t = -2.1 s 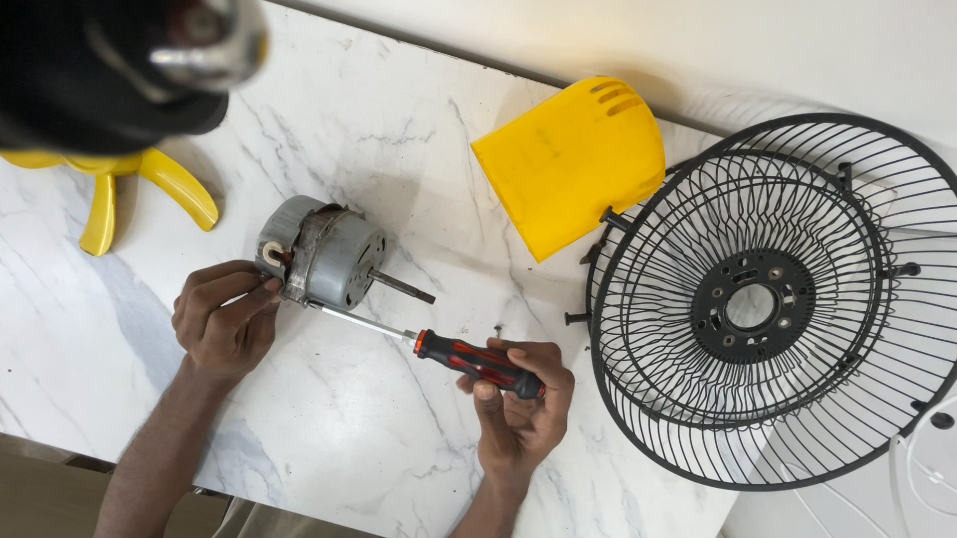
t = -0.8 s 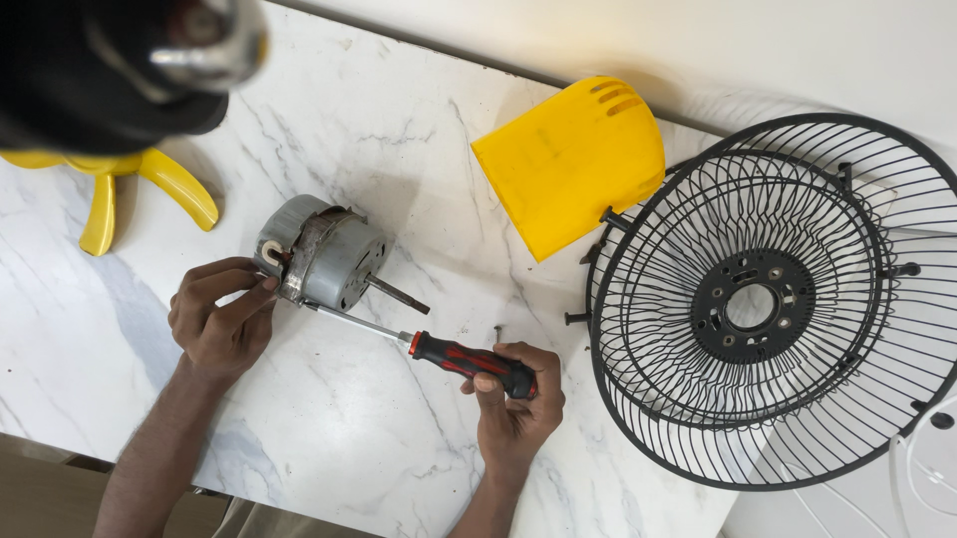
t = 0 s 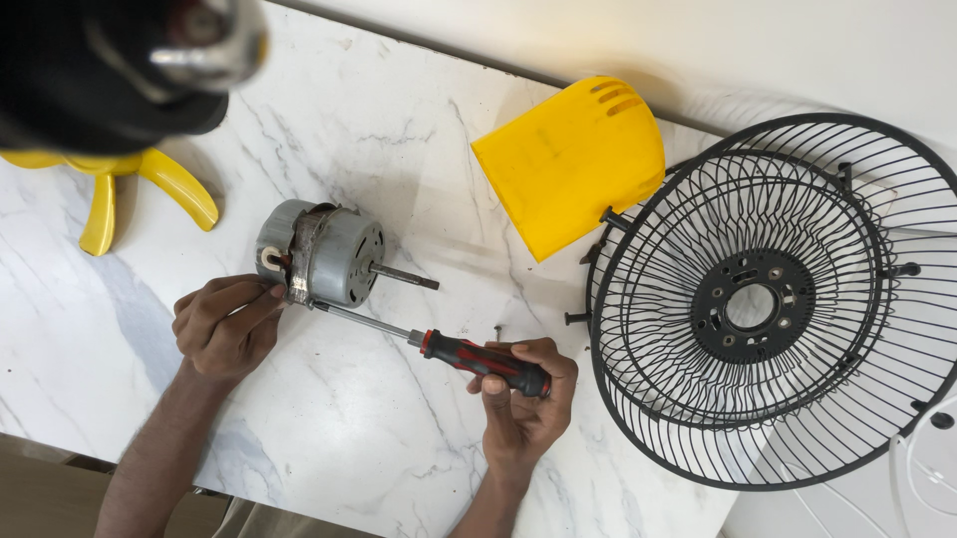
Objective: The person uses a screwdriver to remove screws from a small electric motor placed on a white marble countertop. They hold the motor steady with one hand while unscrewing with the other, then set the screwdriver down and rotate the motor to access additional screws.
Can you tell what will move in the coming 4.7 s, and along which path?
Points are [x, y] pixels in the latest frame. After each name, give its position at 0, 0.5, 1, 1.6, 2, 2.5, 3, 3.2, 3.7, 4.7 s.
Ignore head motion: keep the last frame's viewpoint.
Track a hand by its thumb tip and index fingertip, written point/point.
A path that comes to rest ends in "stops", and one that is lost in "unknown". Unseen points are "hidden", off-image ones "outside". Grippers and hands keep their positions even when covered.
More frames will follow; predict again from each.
right hand: [490, 371]/[523, 346] [489, 358]/[519, 333] [480, 379]/[510, 357] [477, 368]/[506, 339] [479, 367]/[507, 336] [482, 359]/[506, 331] [479, 377]/[502, 352] [475, 390]/[506, 362] [480, 375]/[515, 349] [493, 362]/[513, 336]

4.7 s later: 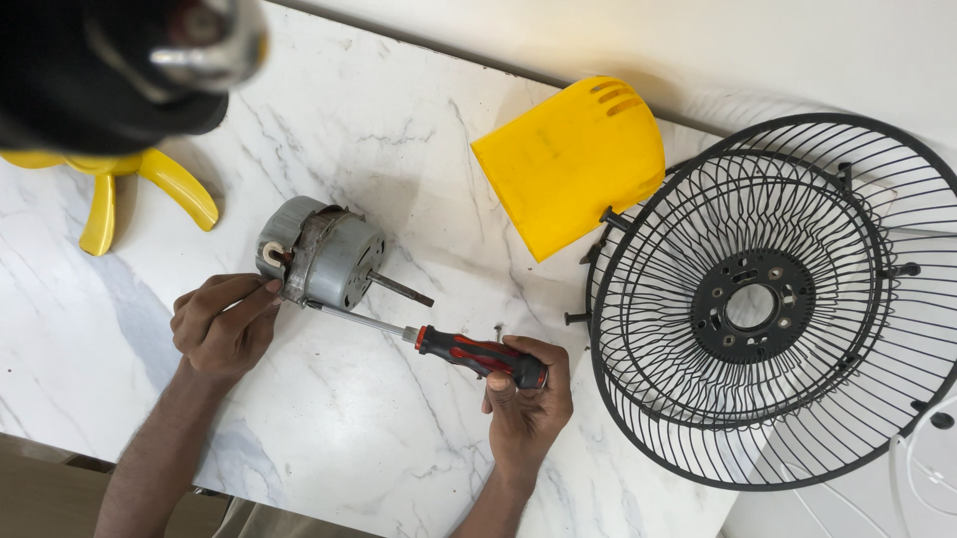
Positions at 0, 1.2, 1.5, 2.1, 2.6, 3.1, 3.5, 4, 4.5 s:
right hand: [492, 362]/[512, 335] [476, 379]/[507, 353] [477, 385]/[508, 355] [474, 365]/[509, 334] [487, 358]/[511, 332] [485, 369]/[504, 343] [473, 370]/[495, 348] [474, 364]/[494, 343] [479, 357]/[504, 339]

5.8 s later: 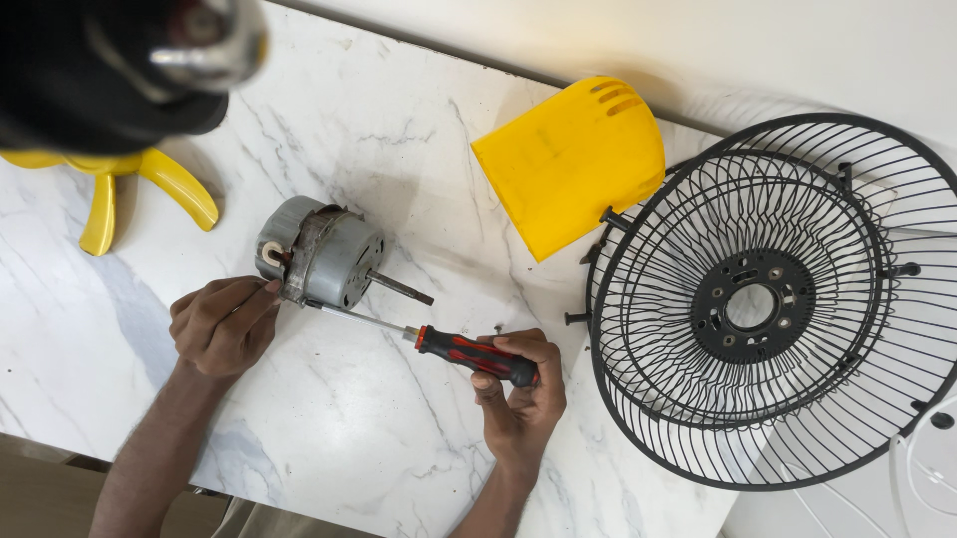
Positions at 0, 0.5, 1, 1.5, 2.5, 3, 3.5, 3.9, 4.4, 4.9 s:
right hand: [470, 364]/[499, 340] [471, 385]/[506, 356] [494, 373]/[509, 342] [510, 356]/[519, 341] [492, 391]/[504, 362] [500, 394]/[511, 359] [512, 364]/[507, 342] [503, 358]/[507, 345] [493, 361]/[509, 348] [485, 389]/[510, 367]

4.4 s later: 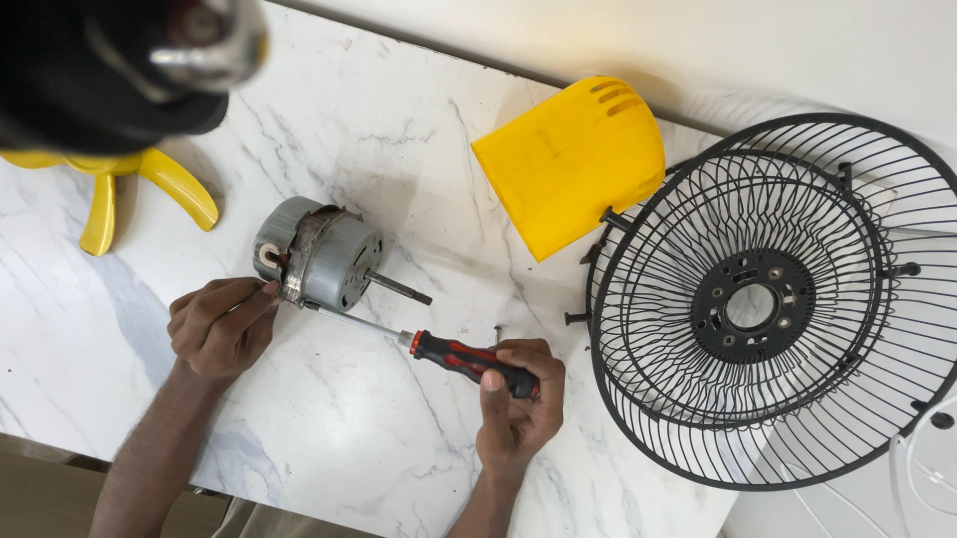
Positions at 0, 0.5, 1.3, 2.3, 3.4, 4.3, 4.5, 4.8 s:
right hand: [491, 361]/[507, 349] [484, 390]/[508, 368] [495, 353]/[515, 336] [484, 372]/[499, 368] [484, 388]/[504, 368] [475, 382]/[501, 360] [469, 380]/[506, 345] [474, 366]/[506, 342]

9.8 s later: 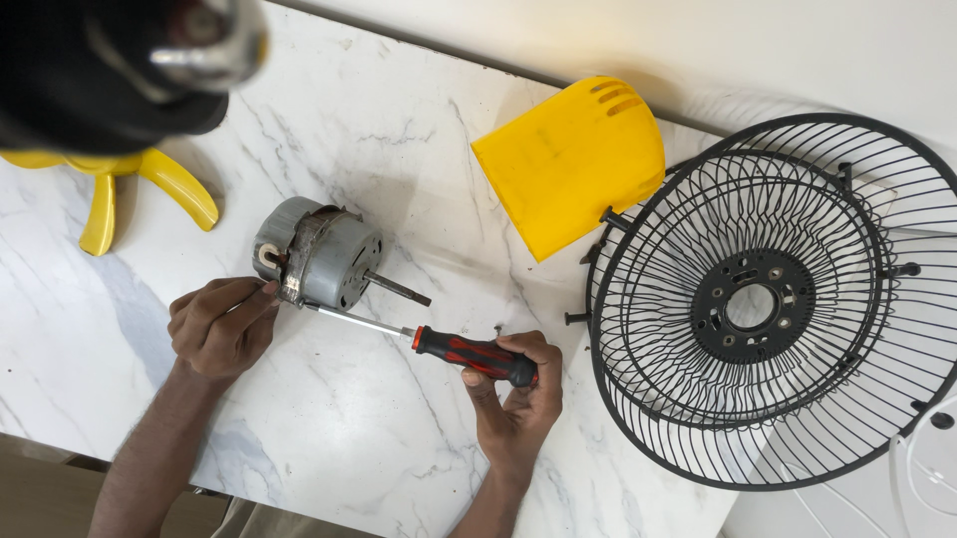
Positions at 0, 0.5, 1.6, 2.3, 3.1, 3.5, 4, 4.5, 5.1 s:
right hand: [463, 364]/[502, 341] [474, 365]/[507, 340] [503, 359]/[523, 340] [517, 393]/[517, 351] [486, 384]/[512, 353] [500, 374]/[515, 344] [498, 346]/[511, 331] [506, 366]/[511, 348] [496, 361]/[519, 351]

